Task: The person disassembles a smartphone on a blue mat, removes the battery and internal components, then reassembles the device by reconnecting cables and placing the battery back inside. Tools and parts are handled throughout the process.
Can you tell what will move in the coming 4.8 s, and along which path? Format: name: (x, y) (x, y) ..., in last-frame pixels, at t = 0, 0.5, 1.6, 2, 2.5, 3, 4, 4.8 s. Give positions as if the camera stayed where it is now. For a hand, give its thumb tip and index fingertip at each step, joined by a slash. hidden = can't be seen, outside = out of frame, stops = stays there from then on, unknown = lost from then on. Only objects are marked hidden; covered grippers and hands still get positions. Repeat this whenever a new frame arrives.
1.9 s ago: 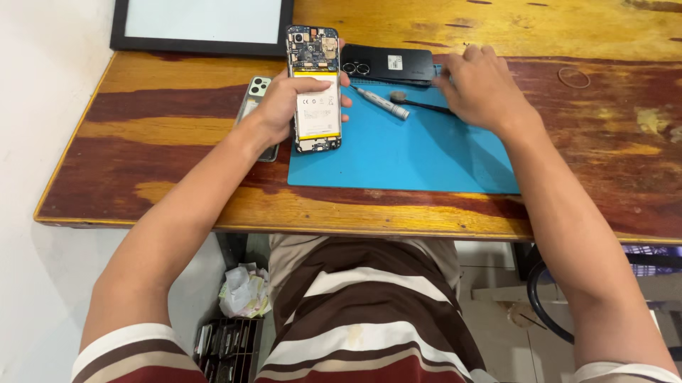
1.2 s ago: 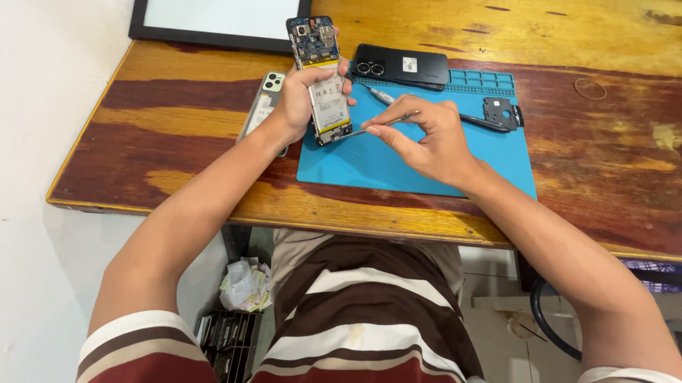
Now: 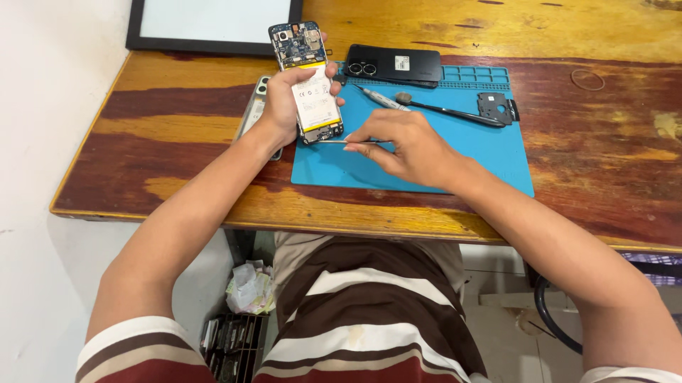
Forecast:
opened smartphone body: (308, 83) (309, 83) (328, 109) (333, 118) (344, 143) (317, 91) (336, 144) (344, 149)
white battery with yellow edges: (314, 98) (315, 95) (324, 120) (328, 129) (335, 148) (313, 102) (326, 148) (332, 150)
metal pry tool: (350, 141) (334, 162) hidden hidden hidden hidden hidden hidden
black cleaning brush: (450, 112) (450, 112) (454, 116) (434, 139) (450, 141) (435, 132) (449, 124) (419, 87)
small black speaker module: (326, 133) (329, 130) (390, 175) (390, 175) (410, 154) (434, 148) (439, 153) (409, 110)
left hand: (311, 68)/(324, 36) (306, 67)/(319, 49) (345, 84)/(335, 81) (347, 100)/(321, 95) (362, 140)/(358, 105) (327, 70)/(323, 72) (362, 137)/(357, 113) (379, 123)/(377, 112)
right hand: (352, 151)/(351, 143) (348, 188)/(349, 184) (448, 122)/(453, 111) (439, 136)/(438, 147) (453, 145)/(479, 139) (435, 138)/(459, 140) (455, 162)/(455, 144) (417, 117)/(419, 114)

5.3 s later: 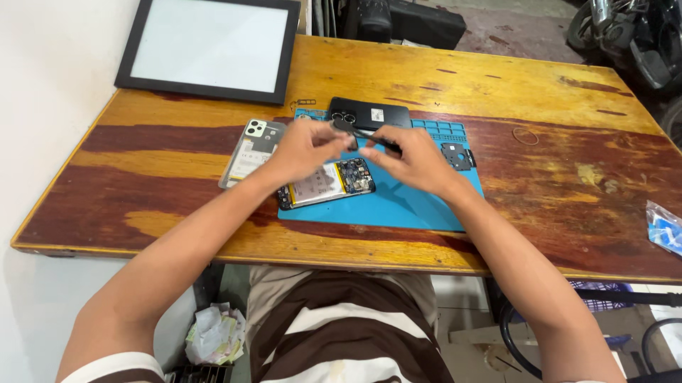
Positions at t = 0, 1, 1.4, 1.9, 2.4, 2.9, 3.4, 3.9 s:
black cleaning brush: (373, 137) (375, 149) (378, 149) (393, 128) (373, 139) (368, 141) (366, 142) (368, 136)
small black speaker module: (350, 140) (345, 141) (342, 137) (342, 128) stops
left hand: (348, 144)/(350, 142) (340, 139)/(344, 153) (337, 134)/(347, 135) (335, 136)/(337, 140) (334, 132)/(344, 124) (330, 130)/(340, 121) stops
right hand: (367, 155)/(374, 148) (375, 158)/(378, 149) (378, 158)/(381, 150) (393, 134)/(403, 129) (370, 148)/(380, 144) (365, 150)/(377, 147) (363, 150)/(373, 146) (364, 141)/(375, 140)

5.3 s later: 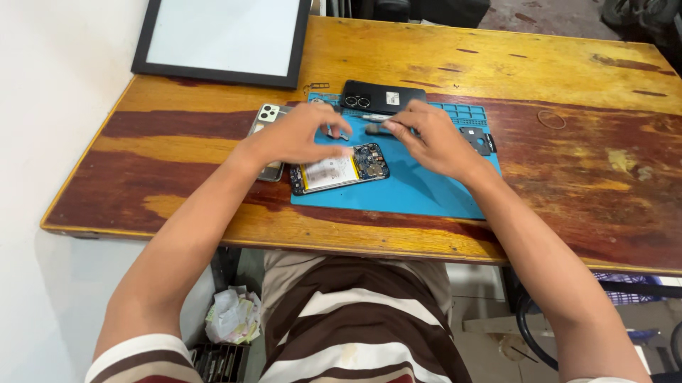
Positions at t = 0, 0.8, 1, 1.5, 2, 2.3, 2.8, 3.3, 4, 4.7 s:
metal pry tool: hidden (413, 140) (406, 140) (400, 145) (400, 144) (400, 144) (398, 140) (400, 132) (401, 131) (399, 138)
left hand: (347, 158)/(347, 136) (341, 190)/(361, 148) (344, 187)/(361, 156) (342, 189)/(353, 169) (342, 190)/(353, 170) (342, 190)/(353, 170) (343, 189)/(353, 165) (346, 189)/(356, 153) (346, 189)/(356, 153) (348, 186)/(357, 162)
right hand: (388, 129)/(386, 125) (415, 131)/(415, 133) (413, 126)/(413, 130) (403, 135)/(420, 143) (403, 131)/(417, 140) (405, 132)/(419, 143) (404, 125)/(416, 139) (406, 118)/(417, 133) (406, 119)/(415, 133) (405, 123)/(416, 139)

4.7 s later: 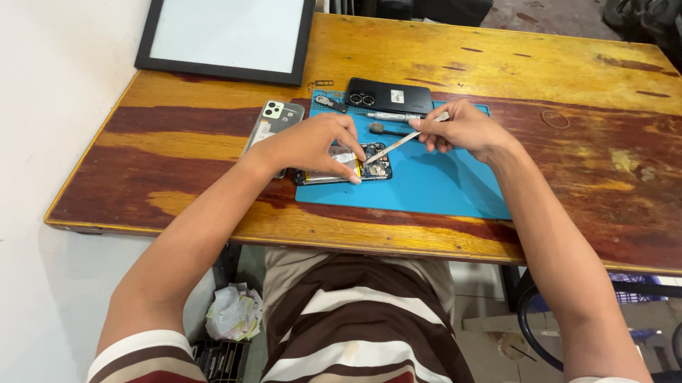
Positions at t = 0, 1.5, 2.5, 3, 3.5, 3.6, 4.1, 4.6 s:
white battery with yellow edges: (335, 164) (336, 159) (334, 161) (332, 162) (313, 125) (310, 122) (307, 117) (320, 123)
metal pry tool: (406, 138) (416, 118) (413, 111) (417, 109) (416, 110) (416, 109) (408, 102) (405, 100)
left hand: (354, 187)/(363, 162) (362, 176)/(368, 159) (363, 178)/(363, 170) (359, 168)/(356, 163) (323, 85)/(328, 96) (320, 79)/(327, 91) (308, 65)/(333, 77) (324, 79)/(330, 78)
right hand: (412, 124)/(423, 140) (426, 105)/(432, 122) (424, 100)/(428, 117) (429, 98)/(431, 115) (426, 98)/(429, 115) (426, 98)/(429, 115) (425, 97)/(427, 97) (404, 105)/(399, 100)

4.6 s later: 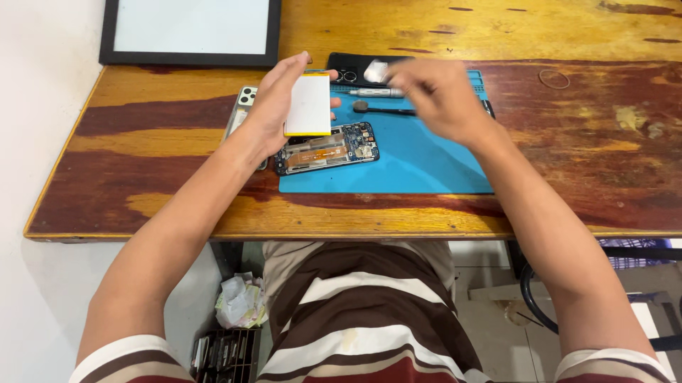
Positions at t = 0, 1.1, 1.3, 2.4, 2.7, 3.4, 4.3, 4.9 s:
white battery with yellow edges: (308, 104) (316, 111) stops
metal pry tool: (392, 72) (362, 112) (364, 107) (357, 114) (351, 126) (351, 111) stops
left hand: (303, 56)/(311, 54) (325, 73)/(330, 59) (325, 74)/(330, 60) (320, 66)/(335, 65) (314, 62)/(332, 62) (308, 57)/(333, 62) stops
right hand: (390, 77)/(385, 72) (371, 119)/(356, 107) (370, 111)/(359, 100) (363, 117)/(367, 114) (356, 129)/(360, 125) (362, 114)/(361, 108) stops

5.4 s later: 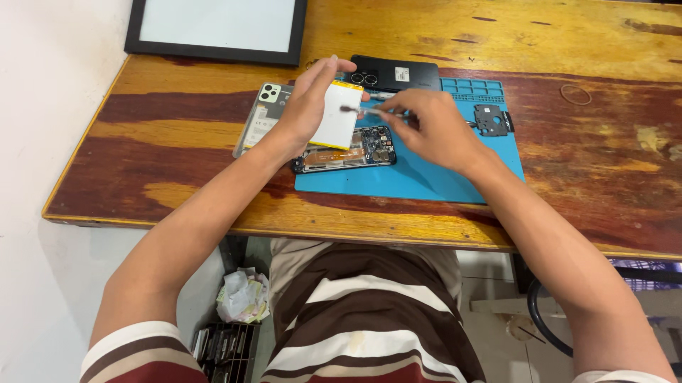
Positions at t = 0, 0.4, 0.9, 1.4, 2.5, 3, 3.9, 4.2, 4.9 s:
metal pry tool: (373, 112) (385, 114) (385, 109) (378, 132) (379, 123) (370, 135) (367, 133) (367, 123) (377, 106)
left hand: (333, 60)/(356, 67) (334, 59)/(358, 67) (332, 59)/(355, 66) (325, 56)/(349, 60) (315, 50)/(336, 56) (320, 47)/(341, 51) (311, 46)/(341, 47) (311, 47)/(346, 44) (315, 48)/(341, 53)
right hand: (384, 117)/(381, 108) (397, 119)/(398, 115) (397, 115)/(399, 111) (387, 133)/(388, 127) (386, 129)/(386, 121) (377, 141)/(389, 140) (374, 140)/(385, 136) (375, 131)/(386, 129) (383, 113)/(398, 115)

